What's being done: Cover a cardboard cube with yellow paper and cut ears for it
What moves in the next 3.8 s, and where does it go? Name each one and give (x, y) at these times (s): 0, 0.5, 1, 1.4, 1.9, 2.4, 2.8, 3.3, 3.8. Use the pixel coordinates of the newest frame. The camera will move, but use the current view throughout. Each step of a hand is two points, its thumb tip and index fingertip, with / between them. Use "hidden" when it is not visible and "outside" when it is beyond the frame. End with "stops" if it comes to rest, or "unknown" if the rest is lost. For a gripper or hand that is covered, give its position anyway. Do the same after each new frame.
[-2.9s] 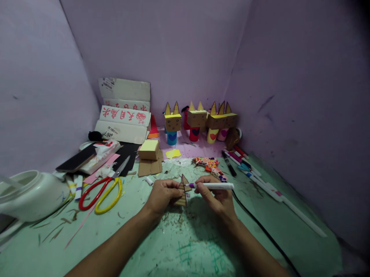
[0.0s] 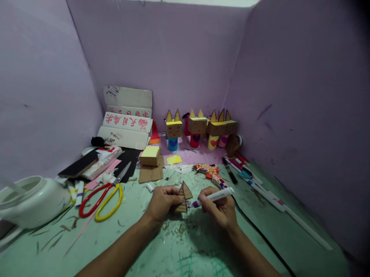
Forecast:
white marker with purple tip: (212, 198) (212, 198) (210, 199) (221, 186) (204, 190) (215, 183) (207, 187) (221, 199) (211, 201)
triangular cardboard ear: (182, 204) (182, 203) (182, 202) (182, 204) (186, 207) (192, 191) (190, 197) (185, 193) (185, 194)
left hand: (186, 199)/(184, 198) (186, 197)/(184, 196) (187, 198)/(184, 196) (186, 199)/(184, 198) (190, 203)/(189, 205) (192, 202)/(190, 198) (191, 200)/(188, 201) (189, 198)/(190, 197) (189, 199)/(191, 200)
right hand: (201, 193)/(200, 202) (200, 195)/(199, 203) (197, 197)/(197, 204) (206, 183)/(204, 178) (188, 199)/(191, 184) (200, 183)/(206, 175) (190, 190)/(195, 179) (205, 193)/(203, 191) (198, 198)/(194, 196)

